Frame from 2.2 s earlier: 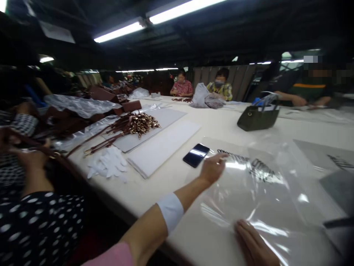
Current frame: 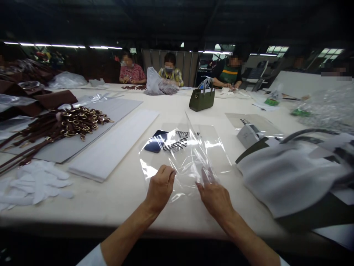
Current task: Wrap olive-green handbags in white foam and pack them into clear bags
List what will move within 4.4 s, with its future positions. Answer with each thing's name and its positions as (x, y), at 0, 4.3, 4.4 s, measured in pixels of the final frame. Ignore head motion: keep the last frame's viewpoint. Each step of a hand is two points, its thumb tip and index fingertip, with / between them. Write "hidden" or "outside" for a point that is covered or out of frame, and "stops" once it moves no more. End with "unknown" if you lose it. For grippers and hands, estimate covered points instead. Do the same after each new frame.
olive-green handbag wrapped in white foam: (293, 181) (258, 248) (223, 241)
clear plastic bag with black lettering: (183, 157) (180, 170) (180, 169)
left hand: (174, 173)/(174, 177) (195, 162)/(195, 163) (198, 167)/(197, 170)
right hand: (199, 183)/(203, 171) (323, 229)/(310, 222) (277, 232)/(274, 234)

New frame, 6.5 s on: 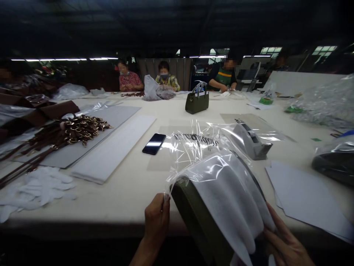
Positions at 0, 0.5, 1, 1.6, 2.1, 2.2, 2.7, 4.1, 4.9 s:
olive-green handbag wrapped in white foam: (221, 207) (219, 199) (211, 197) (206, 195) (204, 192) (202, 192) (198, 174) (191, 159) (191, 159)
clear plastic bag with black lettering: (210, 159) (213, 154) (206, 154) (202, 166) (191, 168) (189, 167) (190, 170) (183, 158) (185, 158)
white cardboard sheet: (310, 198) (310, 198) (310, 198) (310, 198) (310, 198) (310, 198) (310, 198) (303, 188) (301, 186)
left hand: (167, 198)/(168, 208) (171, 185)/(170, 194) (165, 188)/(165, 197) (156, 186)/(156, 181) (164, 216)/(145, 199) (161, 206)/(146, 193) (158, 207)/(150, 191) (200, 200)/(205, 193) unknown
right hand: (263, 223)/(265, 209) (252, 224)/(258, 211) (248, 221)/(252, 207) (241, 219)/(251, 207) (242, 219)/(256, 208) (240, 216)/(252, 205) (230, 195)/(240, 189) (317, 219)/(299, 206) (315, 218)/(297, 202)

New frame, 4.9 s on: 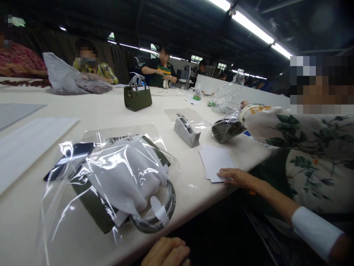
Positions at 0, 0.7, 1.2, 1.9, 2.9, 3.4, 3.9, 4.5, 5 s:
white cardboard sheet: (218, 163) (216, 167) (216, 164) (217, 176) (230, 192) (225, 194) (218, 173) (218, 173) (220, 166)
right hand: (227, 181)/(218, 174) (219, 188)/(212, 182) (220, 184)/(214, 177) (241, 165)/(238, 157) (250, 193)/(244, 176) (246, 185)/(239, 171) (231, 165)/(232, 152) (231, 161)/(229, 151) (228, 146)/(225, 144)

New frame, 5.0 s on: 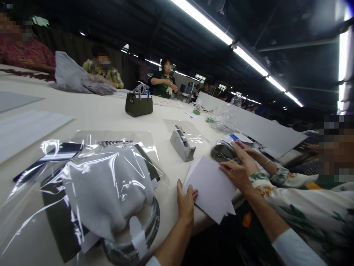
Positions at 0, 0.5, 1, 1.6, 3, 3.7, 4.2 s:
olive-green handbag wrapped in white foam: (102, 191) (102, 191) (102, 191) (102, 191) (111, 199) (106, 185) (110, 181)
clear plastic bag with black lettering: (91, 192) (91, 192) (98, 193) (73, 180) (97, 193) (103, 181) (106, 176)
white cardboard sheet: (211, 187) (216, 215) outside (119, 231) (109, 178) (99, 167) (105, 167)
cardboard sheet with brown back: hidden (203, 201) (203, 201) (203, 201) (210, 265) outside outside
left hand: (189, 184)/(178, 180) (187, 214)/(193, 222) (31, 256)/(47, 250) (6, 253)/(22, 243) (115, 245)/(120, 237) (115, 215)/(112, 209) (121, 213)/(115, 208)

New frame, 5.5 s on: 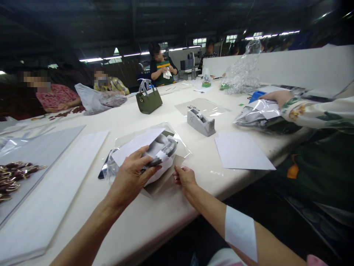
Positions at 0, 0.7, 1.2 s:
olive-green handbag wrapped in white foam: (148, 157) (142, 153) (127, 148)
clear plastic bag with black lettering: (145, 159) (139, 155) (124, 149)
white cardboard sheet: (137, 146) (132, 142) (101, 142)
cardboard sheet with brown back: (166, 177) (158, 168) (139, 146)
left hand: (161, 167)/(158, 166) (149, 163)/(149, 163) (117, 118)/(115, 128)
right hand: (175, 166)/(177, 171) (167, 161)/(169, 168) (150, 114)/(156, 120)

